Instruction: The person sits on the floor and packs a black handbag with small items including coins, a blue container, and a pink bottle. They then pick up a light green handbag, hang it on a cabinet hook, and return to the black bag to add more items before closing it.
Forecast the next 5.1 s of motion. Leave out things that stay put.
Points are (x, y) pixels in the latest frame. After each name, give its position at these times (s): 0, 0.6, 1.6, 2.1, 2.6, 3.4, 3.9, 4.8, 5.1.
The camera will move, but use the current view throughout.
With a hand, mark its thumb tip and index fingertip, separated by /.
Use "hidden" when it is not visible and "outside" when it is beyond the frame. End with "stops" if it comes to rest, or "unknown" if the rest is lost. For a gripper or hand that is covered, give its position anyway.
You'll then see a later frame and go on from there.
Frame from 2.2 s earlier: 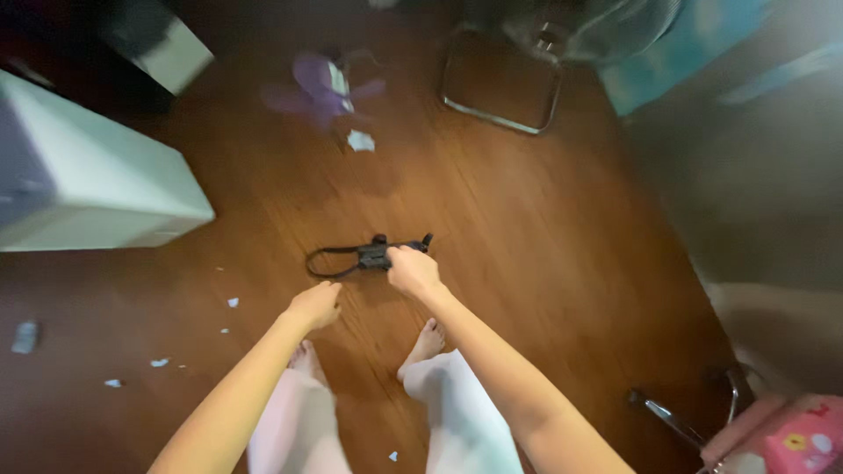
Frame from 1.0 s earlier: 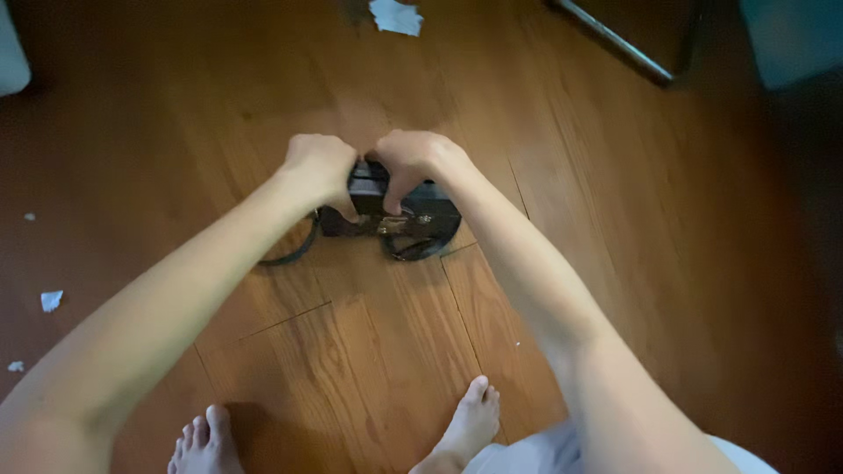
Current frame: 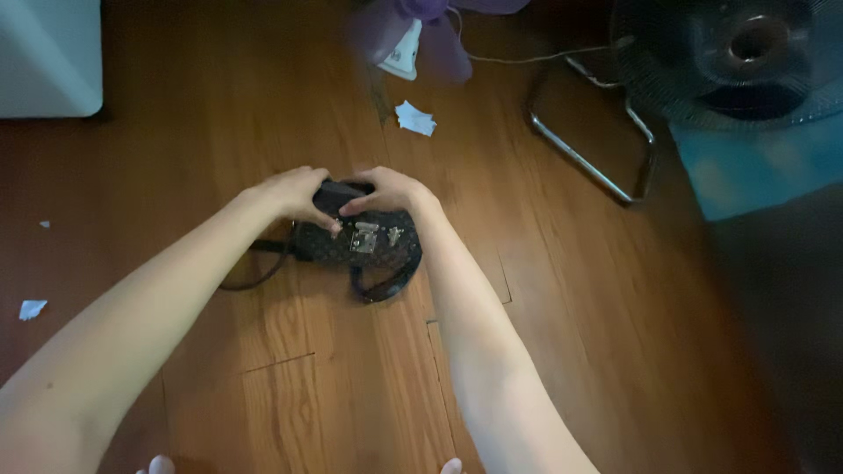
black handbag: (353, 229) (338, 233) (129, 228) (156, 217) (341, 238) (379, 247) (392, 251) (440, 249) (468, 272)
left hand: (332, 237)/(323, 186) (325, 233)/(321, 185) (259, 163)/(236, 119) (260, 154)/(236, 103) (344, 205)/(348, 150) (360, 199)/(356, 142) (369, 192)/(355, 143) (400, 204)/(396, 154) (426, 225)/(430, 179)
right hand: (346, 216)/(342, 186) (370, 236)/(369, 183) (287, 203)/(315, 164) (281, 197)/(317, 158) (374, 233)/(410, 191) (404, 230)/(433, 186) (415, 245)/(434, 227) (452, 254)/(456, 247) (498, 272)/(501, 274)

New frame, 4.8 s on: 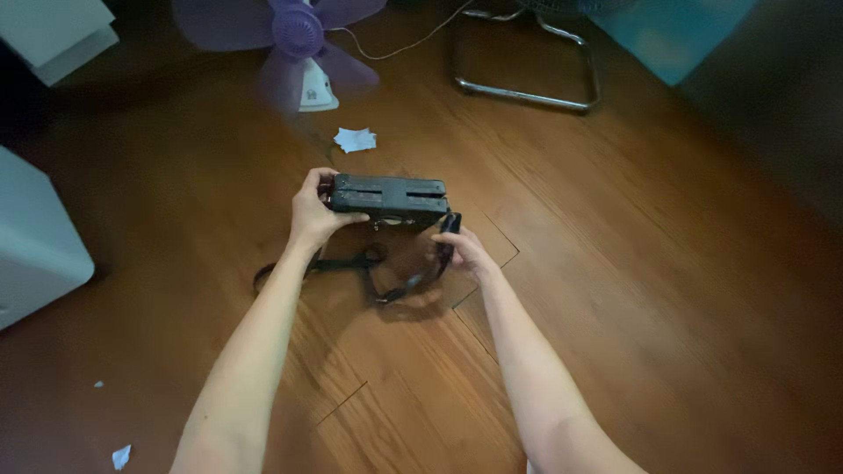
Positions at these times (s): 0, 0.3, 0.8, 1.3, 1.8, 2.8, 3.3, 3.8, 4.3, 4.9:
black handbag: (389, 201) (426, 212) (470, 208) (459, 211) (456, 204) (463, 206) (466, 207) (464, 208) (456, 201) (459, 210)
left hand: (368, 215)/(340, 178) (401, 221)/(381, 182) (442, 207)/(432, 151) (428, 213)/(429, 162) (424, 210)/(427, 164) (433, 212)/(425, 166) (434, 212)/(427, 165) (432, 215)/(427, 164) (422, 216)/(420, 160) (428, 203)/(415, 198)
right hand: (440, 234)/(442, 228) (486, 225)/(490, 225) (524, 252)/(569, 235) (456, 243)/(486, 197) (460, 238)/(494, 199) (446, 242)/(487, 196) (443, 242)/(488, 197) (449, 243)/(487, 195) (456, 207)/(485, 188) (490, 172)/(485, 165)

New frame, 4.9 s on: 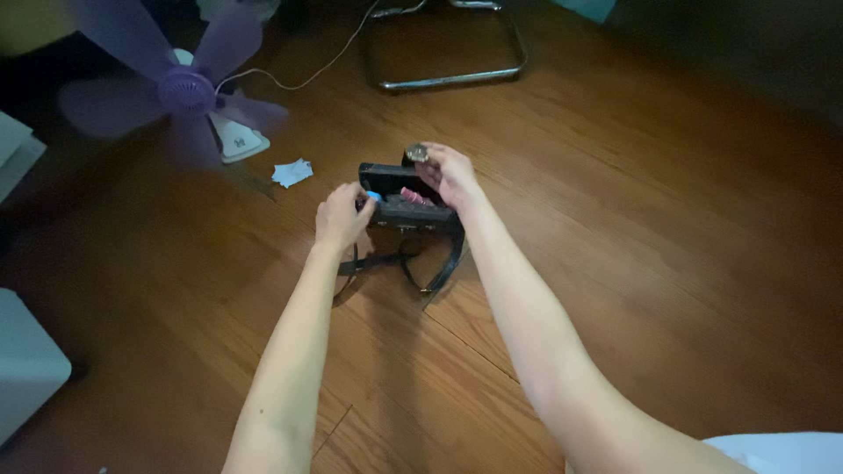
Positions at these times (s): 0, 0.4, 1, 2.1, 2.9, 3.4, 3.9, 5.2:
black handbag: (408, 198) (406, 201) (406, 193) (418, 193) (417, 192) (408, 196) (407, 221) (407, 221)
pink spray bottle: (415, 198) (415, 198) (415, 198) hidden (414, 198) (422, 177) (333, 96) hidden
left hand: (376, 201)/(363, 199) (376, 202)/(370, 196) (371, 206)/(374, 196) (362, 229)/(368, 227) (368, 228)/(377, 216) (375, 224)/(375, 204) (351, 147)/(336, 128) outside
right hand: (429, 151)/(423, 145) (443, 144)/(441, 130) (435, 137)/(430, 124) (405, 194)/(398, 184) (416, 206)/(431, 198) (418, 176)/(429, 165) (332, 114)/(353, 107) outside

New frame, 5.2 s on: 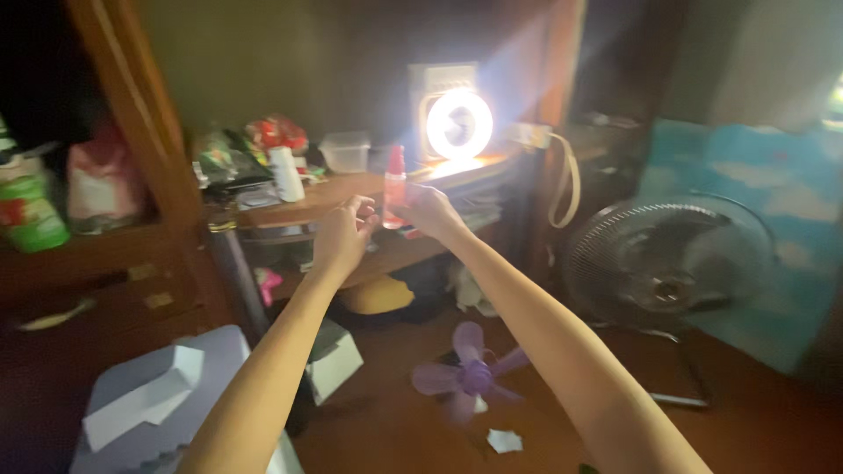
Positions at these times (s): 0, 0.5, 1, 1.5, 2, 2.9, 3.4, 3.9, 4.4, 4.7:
pink spray bottle: (394, 187) (338, 161) (325, 159) (321, 159) (318, 158) (315, 153) (377, 207) (393, 227) (382, 214) (365, 192)
white lotion bottle: (286, 174) (292, 166) (293, 163) (295, 164) (294, 164) (293, 165) (290, 175) (290, 175) (290, 175) (338, 189)
left hand: (374, 215)/(368, 204) (309, 197)/(276, 174) (313, 193)/(282, 182) (312, 194)/(287, 184) (315, 195)/(278, 183) (311, 194)/(288, 185) (348, 190)/(338, 184) (384, 211)/(386, 208) (369, 221)/(361, 209) (332, 225)/(333, 191)
right hand: (392, 206)/(391, 198) (336, 184)/(346, 175) (327, 187)/(335, 171) (324, 189)/(334, 180) (320, 190)/(333, 180) (320, 185)/(335, 177) (379, 237)/(390, 232) (396, 257)/(411, 246) (372, 237)/(383, 239) (358, 217)/(366, 215)

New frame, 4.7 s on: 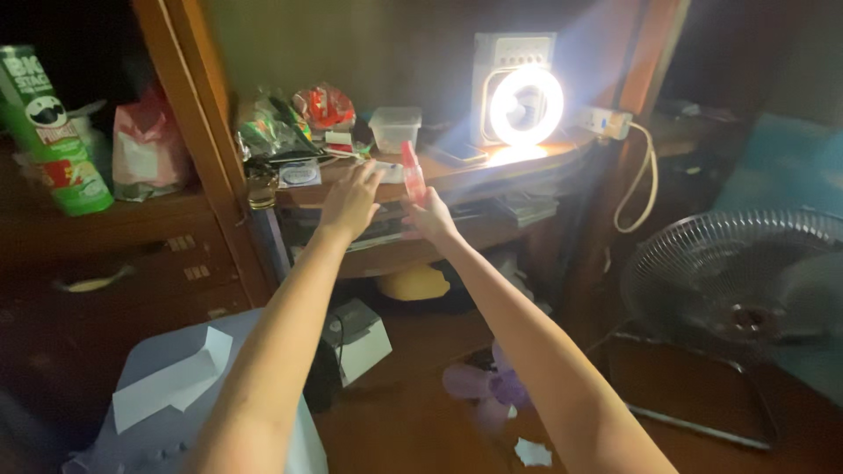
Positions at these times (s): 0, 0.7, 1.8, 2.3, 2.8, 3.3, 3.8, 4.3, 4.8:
pink spray bottle: (414, 175) (414, 143) (363, 140) (363, 141) (358, 149) stops
white lotion bottle: (386, 172) (340, 138) (344, 145) (344, 149) (338, 154) stops
left hand: (377, 209)/(379, 173) (344, 164)/(337, 158) (355, 175)/(336, 175) (348, 181)/(333, 171) (342, 188)/(323, 175) (553, 470)/(564, 464) outside outside outside
right hand: (403, 201)/(412, 199) (403, 163)/(411, 160) (356, 173)/(366, 162) (358, 173)/(369, 166) (381, 194)/(391, 168) (587, 470)/(592, 458) outside outside outside

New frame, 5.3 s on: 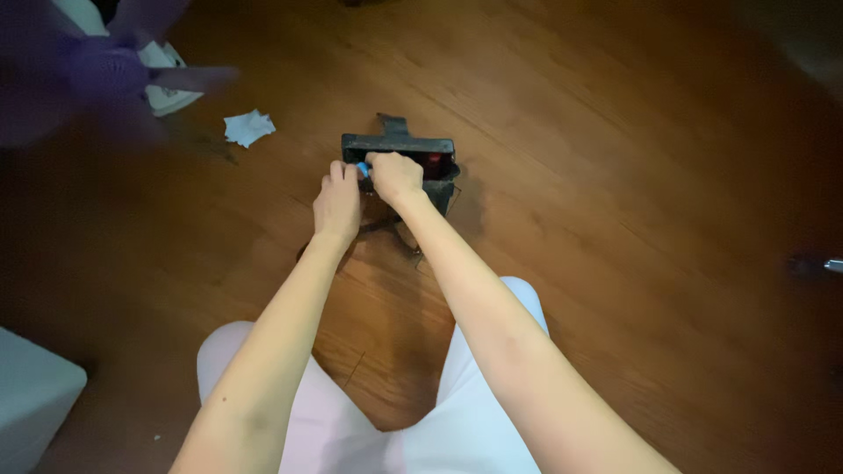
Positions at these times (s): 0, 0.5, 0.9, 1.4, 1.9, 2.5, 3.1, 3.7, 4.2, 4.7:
black handbag: (398, 165) (403, 171) (406, 173) (411, 175) (405, 171) (409, 194) (379, 225) hidden hidden hidden
small blue container: (362, 170) (365, 177) (365, 179) hidden hidden (389, 167) outside hidden hidden hidden
left hand: (353, 197)/(354, 173) (355, 203)/(355, 177) (361, 211)/(359, 193) (361, 214)/(361, 195) (359, 212)/(357, 196) (366, 218)/(360, 182) (114, 66)/(46, 2) unknown
right hand: (371, 170)/(368, 166) (371, 176)/(360, 161) (370, 179)/(362, 165) (365, 191)/(358, 177) (361, 184)/(375, 166) (383, 166)/(383, 152) outside unknown

